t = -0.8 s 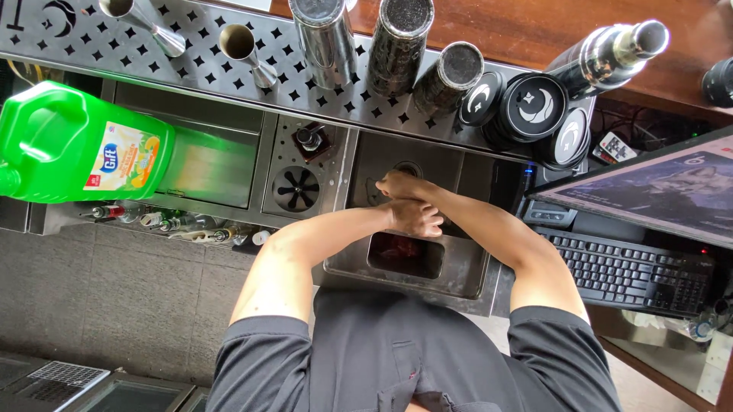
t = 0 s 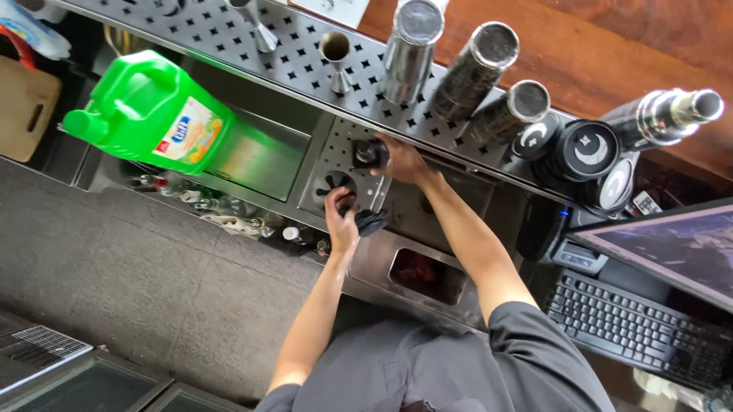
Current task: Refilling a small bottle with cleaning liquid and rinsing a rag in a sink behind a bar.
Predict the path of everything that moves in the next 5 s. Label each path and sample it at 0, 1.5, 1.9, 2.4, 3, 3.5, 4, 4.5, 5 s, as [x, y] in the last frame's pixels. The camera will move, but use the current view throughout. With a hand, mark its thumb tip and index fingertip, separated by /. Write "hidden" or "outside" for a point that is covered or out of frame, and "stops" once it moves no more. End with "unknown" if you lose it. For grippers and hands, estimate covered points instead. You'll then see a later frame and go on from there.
dark rag: [370, 221] [428, 194] [442, 204] [443, 204] [446, 193] [445, 191] [444, 189] [442, 190] [407, 222]
small dark bottle: [368, 153] [444, 193] [451, 192] [452, 193] [449, 190] [448, 182] hidden hidden hidden
left hand: [356, 207]/[344, 190] [434, 169]/[435, 168] [454, 189]/[445, 172] [452, 189]/[459, 171] [454, 184]/[462, 171] [451, 180]/[456, 166] [442, 192]/[452, 180] [442, 195]/[446, 183] [410, 185]/[404, 171]
right hand: [370, 174]/[375, 132] [443, 197]/[461, 178] [448, 197]/[459, 177] [447, 193]/[451, 182] [472, 184]/[471, 184] [461, 179]/[462, 176] [495, 156]/[495, 166] [423, 198]/[439, 174] [441, 132]/[452, 128]

